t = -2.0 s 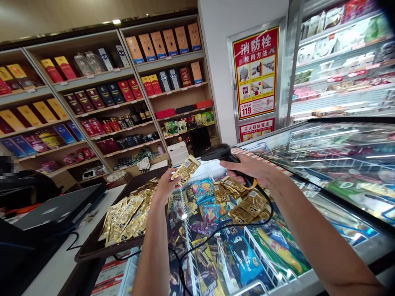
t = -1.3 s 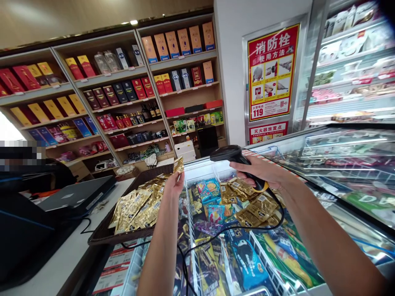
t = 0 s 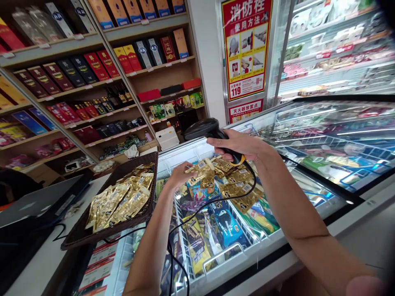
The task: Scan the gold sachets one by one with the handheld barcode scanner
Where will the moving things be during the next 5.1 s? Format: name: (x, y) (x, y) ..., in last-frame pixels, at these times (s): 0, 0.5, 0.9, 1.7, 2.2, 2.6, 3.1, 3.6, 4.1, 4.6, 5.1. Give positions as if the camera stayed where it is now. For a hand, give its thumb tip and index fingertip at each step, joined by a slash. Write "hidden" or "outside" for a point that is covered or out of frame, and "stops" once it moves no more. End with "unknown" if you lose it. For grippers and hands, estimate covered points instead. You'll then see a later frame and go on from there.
black handheld barcode scanner: (209, 132) (203, 139) (200, 142) (200, 144) (201, 141) (205, 136) (201, 140) (199, 143) (201, 143) (204, 136) (205, 134)
gold sachet: (199, 171) (178, 158) (174, 157) hidden hidden hidden hidden hidden hidden hidden hidden
gold sachet: (208, 180) (208, 180) (208, 180) (208, 180) (208, 180) (198, 172) (174, 157) (172, 157) (136, 175) hidden hidden
left hand: (198, 174)/(194, 170) (177, 163)/(171, 163) (174, 161)/(168, 163) unknown
right hand: (206, 144)/(218, 146) (199, 150)/(213, 155) (199, 155)/(213, 158) (199, 158)/(211, 157) (201, 155)/(214, 155) (203, 152)/(215, 151) (200, 152)/(214, 157) (198, 156)/(213, 159) (200, 157)/(214, 157) (202, 155)/(216, 154) (205, 153)/(217, 152)

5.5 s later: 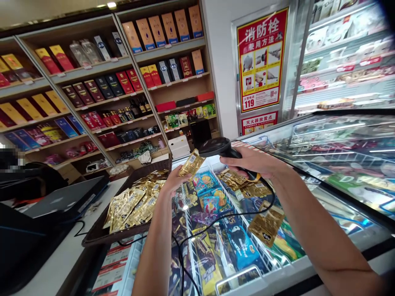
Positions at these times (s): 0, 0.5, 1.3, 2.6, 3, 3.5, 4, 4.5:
black handheld barcode scanner: (220, 149) (217, 154) (217, 156) (223, 146) (212, 155) (209, 159) (217, 153) (230, 143)
gold sachet: (266, 225) (266, 225) (266, 225) (205, 177) (183, 168) (182, 170) (156, 175) hidden
right hand: (220, 164)/(234, 166) (218, 168)/(229, 170) (218, 170)/(229, 170) (222, 160)/(229, 162) (211, 167)/(223, 171) (208, 172)/(222, 175) (216, 166)/(230, 170) (226, 158)/(236, 157)

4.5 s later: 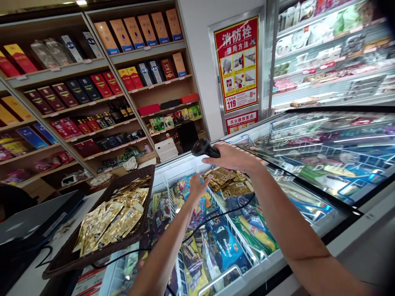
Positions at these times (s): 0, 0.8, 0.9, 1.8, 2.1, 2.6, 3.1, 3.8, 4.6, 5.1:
black handheld barcode scanner: (205, 148) (190, 162) (187, 165) (186, 168) (188, 167) (198, 151) (196, 154) (189, 165) stops
gold sachet: hidden hidden hidden hidden hidden hidden hidden (168, 182) (154, 178) hidden
left hand: (209, 176)/(202, 175) (171, 184)/(166, 182) (168, 183)/(163, 182) unknown
right hand: (201, 163)/(212, 161) (189, 176)/(199, 174) (186, 180)/(197, 177) (185, 183)/(198, 180) (187, 182)/(199, 179) (196, 166)/(207, 166) (194, 170)/(204, 168) (188, 180)/(201, 177) (190, 179)/(203, 179) (191, 177)/(205, 176)

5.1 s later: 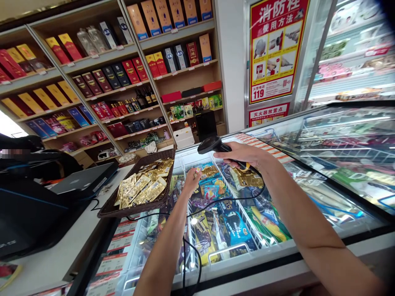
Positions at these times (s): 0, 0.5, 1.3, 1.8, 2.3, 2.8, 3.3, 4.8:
black handheld barcode scanner: (214, 146) (213, 144) (209, 152) (206, 155) (222, 138) (225, 134) (211, 148) (209, 151)
gold sachet: (209, 171) (202, 170) (187, 160) (173, 159) hidden hidden hidden hidden
gold sachet: hidden hidden hidden hidden hidden (243, 168) hidden (164, 166)
left hand: (200, 170)/(198, 167) (203, 176)/(197, 170) (187, 163)/(184, 164) (175, 161)/(172, 161) (194, 159)/(192, 153) (249, 173)/(245, 171) unknown
right hand: (213, 157)/(225, 159) (213, 156)/(225, 159) (210, 166)/(220, 164) (207, 167)/(218, 167) (221, 153)/(232, 153) (224, 149)/(234, 148) (212, 162)/(220, 159) (207, 163)/(219, 163)

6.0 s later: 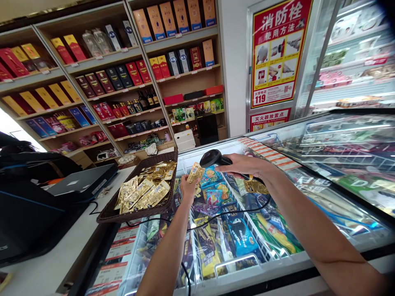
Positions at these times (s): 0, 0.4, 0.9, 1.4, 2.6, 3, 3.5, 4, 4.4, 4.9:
black handheld barcode scanner: (214, 159) (217, 155) (224, 146) (232, 138) (213, 150) (212, 151) (213, 151) (221, 147) (238, 138) (239, 134)
gold sachet: (195, 174) (186, 169) (165, 168) hidden hidden hidden hidden hidden hidden hidden
gold sachet: (256, 187) (256, 187) (256, 187) (258, 183) (183, 158) (183, 159) (184, 162) hidden hidden hidden
gold sachet: hidden hidden hidden hidden hidden hidden hidden hidden (269, 169) (251, 168)
left hand: (198, 179)/(191, 178) (187, 170)/(184, 172) (173, 161)/(166, 157) (258, 192)/(250, 181) (185, 166)/(177, 165) (185, 168)/(179, 166) (187, 169)/(180, 167) unknown
right hand: (215, 172)/(223, 171) (216, 167)/(229, 169) (223, 159)/(236, 161) (228, 151)/(238, 153) (212, 163)/(221, 164) (213, 165)/(221, 165) (212, 166)/(221, 165) (219, 160)/(231, 162) (234, 152)/(244, 151) (235, 149)/(244, 149)

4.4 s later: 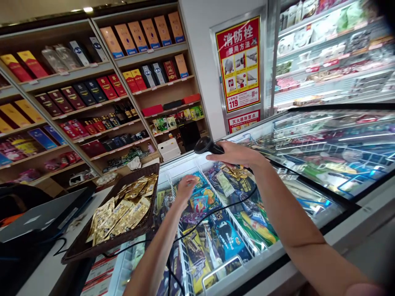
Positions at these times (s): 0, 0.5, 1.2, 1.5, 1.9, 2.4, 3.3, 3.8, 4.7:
black handheld barcode scanner: (208, 146) (209, 143) (193, 160) (190, 164) (189, 168) (193, 162) (193, 161) (192, 159) (191, 164)
gold sachet: (238, 172) (226, 172) (183, 187) (170, 183) (170, 183) (176, 187) hidden hidden hidden
gold sachet: hidden hidden hidden (185, 189) (185, 189) (185, 189) (188, 187) (176, 183) (171, 182)
left hand: (197, 179)/(195, 179) (233, 182)/(230, 178) (184, 190)/(177, 187) (174, 186)/(170, 188) (175, 187)/(170, 188) (178, 185)/(173, 185) (192, 193)/(187, 189) (182, 191)/(177, 185) (181, 188)/(173, 185)
right hand: (205, 161)/(216, 158) (206, 157)/(216, 155) (193, 173)/(202, 170) (190, 177)/(200, 175) (189, 183)/(199, 178) (193, 178)/(205, 175) (193, 176)/(202, 172) (192, 174)/(202, 171) (191, 177)/(200, 175)

